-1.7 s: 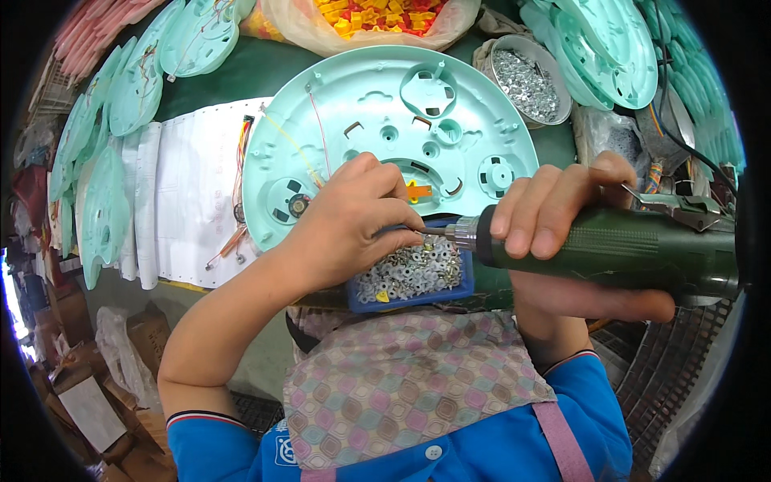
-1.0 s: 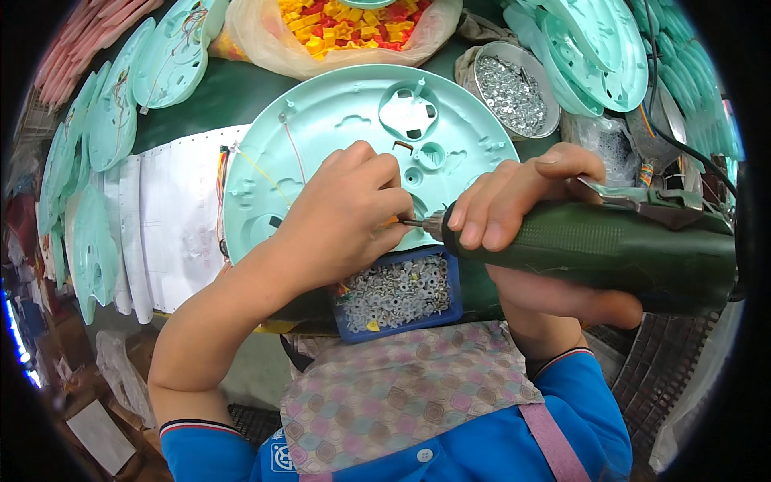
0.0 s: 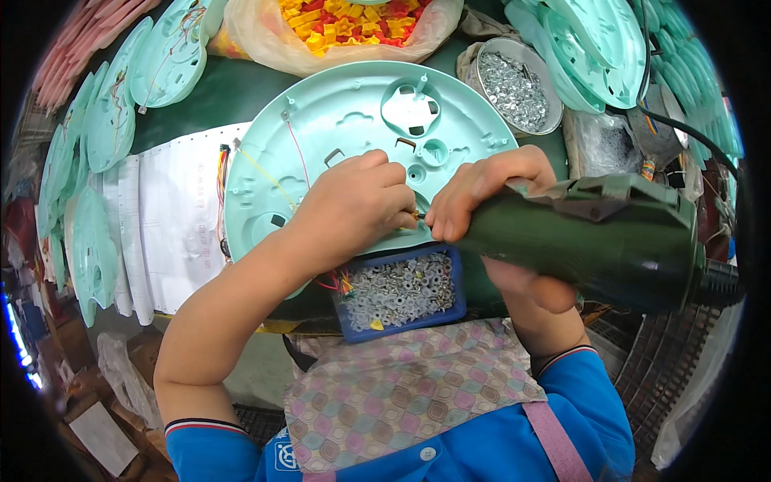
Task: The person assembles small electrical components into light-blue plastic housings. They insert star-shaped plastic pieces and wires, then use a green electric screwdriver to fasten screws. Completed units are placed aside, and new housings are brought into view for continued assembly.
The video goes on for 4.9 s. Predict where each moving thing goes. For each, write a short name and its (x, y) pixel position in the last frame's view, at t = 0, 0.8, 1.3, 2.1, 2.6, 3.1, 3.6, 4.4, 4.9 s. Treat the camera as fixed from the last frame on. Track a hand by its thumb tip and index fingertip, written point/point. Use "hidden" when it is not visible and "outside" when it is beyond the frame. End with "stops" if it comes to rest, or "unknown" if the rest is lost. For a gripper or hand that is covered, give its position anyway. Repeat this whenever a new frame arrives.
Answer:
green electric screwdriver: (578, 241) (503, 239) (470, 235) (514, 221) (621, 213) (647, 194) (644, 143) (648, 169) (618, 170)
wire harness with circuit board and speaker: (404, 222) (351, 233) (338, 234) (352, 225) (380, 209) (383, 210) stops
left hand: (402, 225)/(404, 210) (347, 226)/(347, 212) (309, 223)/(337, 206) (305, 245)/(284, 227) (423, 153)/(427, 130) (409, 158)/(429, 144) (492, 108)/(506, 105) (454, 143)/(465, 127) (428, 163)/(432, 149)
right hand: (571, 322)/(467, 160) (583, 341)/(424, 125) (504, 334)/(375, 136) (578, 307)/(447, 112) (657, 296)/(601, 116) (677, 259)/(638, 119) (654, 159)/(603, 80) (673, 256)/(636, 90) (654, 254)/(589, 92)

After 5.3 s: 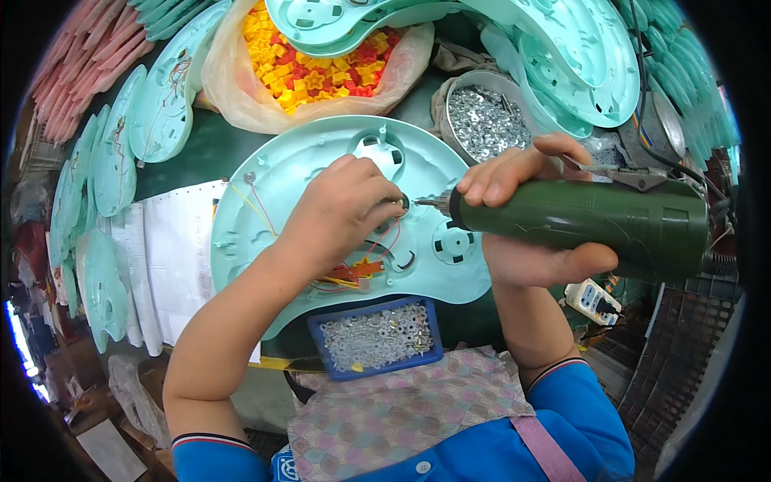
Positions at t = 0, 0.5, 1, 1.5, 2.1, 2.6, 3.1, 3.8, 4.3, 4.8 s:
green electric screwdriver: (578, 219) (564, 183) (529, 202) (527, 184) (501, 178) (601, 161) (560, 166) stops
wire harness with circuit board and speaker: (357, 268) (357, 268) (359, 264) (359, 264) (359, 264) (359, 264) (339, 259) (333, 254) (338, 258) (343, 261)
left hand: (393, 211)/(393, 201) (393, 216)/(390, 205) (380, 221)/(381, 200) (375, 220)/(370, 198) (379, 219)/(377, 199) (354, 197)/(358, 175) (284, 240)/(274, 231) (314, 239)/(317, 238) (302, 236)/(304, 226) (312, 259)/(291, 247)
right hand: (616, 305)/(540, 130) (575, 240)/(456, 110) (607, 295)/(464, 102) (602, 236)/(461, 104) (563, 247)/(423, 109) (619, 151)/(573, 124) (329, 267)/(327, 225) (319, 267)/(319, 239) (331, 233)/(310, 222) (327, 235)/(318, 230)

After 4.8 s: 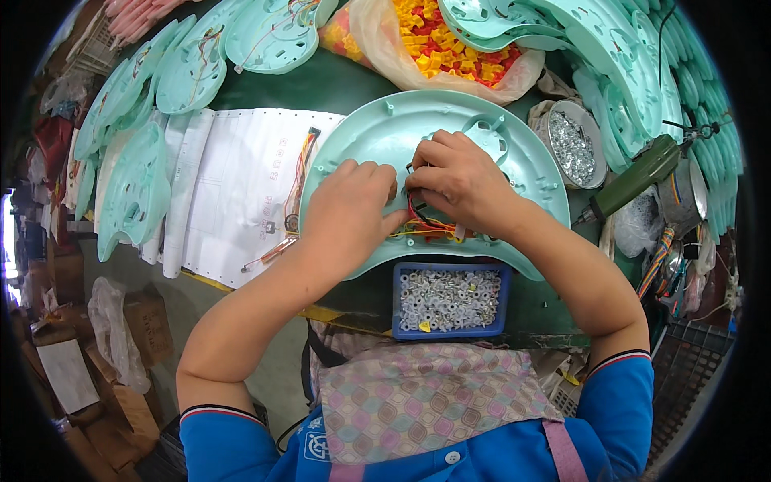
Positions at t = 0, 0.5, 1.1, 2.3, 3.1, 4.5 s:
light-blue plastic housing: (434, 181) (434, 181) (434, 181) (423, 169) (188, 53) (188, 53)
light-blue plastic housing: (135, 189) (135, 189) (135, 189) (135, 189) (122, 191) (439, 181)
wire harness with circuit board and speaker: (426, 224) (441, 223) (440, 226) (440, 219) (202, 41) (202, 41)
left hand: (396, 215)/(384, 196) (403, 210)/(408, 196) (425, 180)/(423, 172) (301, 183)/(294, 160) (185, 150)/(148, 121) (460, 267)/(442, 249)
right hand: (421, 195)/(416, 187) (456, 181)/(457, 174) (454, 179)/(453, 177) (489, 214)/(490, 187) (545, 121)/(541, 91) (503, 93)/(498, 75)

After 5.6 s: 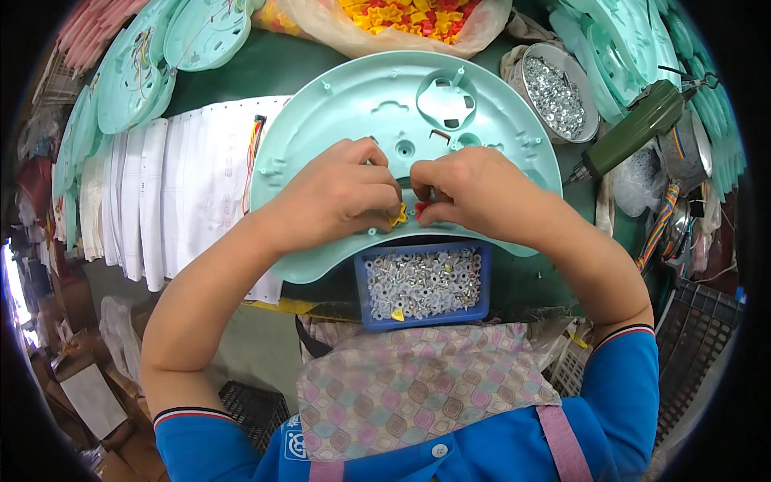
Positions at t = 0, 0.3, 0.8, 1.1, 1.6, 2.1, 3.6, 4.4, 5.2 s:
wire harness with circuit board and speaker: (253, 163) (253, 163) (253, 163) (253, 163) (253, 163) (253, 163) (253, 163) (253, 163) (235, 186)
white paper sheet: (207, 181) (207, 181) (207, 181) (207, 181) (207, 181) (207, 181) (207, 181) (236, 190) (229, 208)
left hand: (380, 227)/(390, 211) (377, 218)/(390, 209) (394, 254)/(400, 244) (392, 258)/(410, 252) (392, 274)/(397, 261) (391, 258)/(402, 247) (371, 189)/(370, 164) (229, 218)/(224, 209) (269, 259)/(261, 254)
right hand: (428, 224)/(429, 204) (433, 228)/(435, 217) (458, 274)/(452, 267) (484, 266)/(481, 252) (451, 206)/(446, 197) (436, 213)/(434, 206) (446, 205)/(453, 183) (279, 121)/(268, 122) (244, 153)/(257, 138)

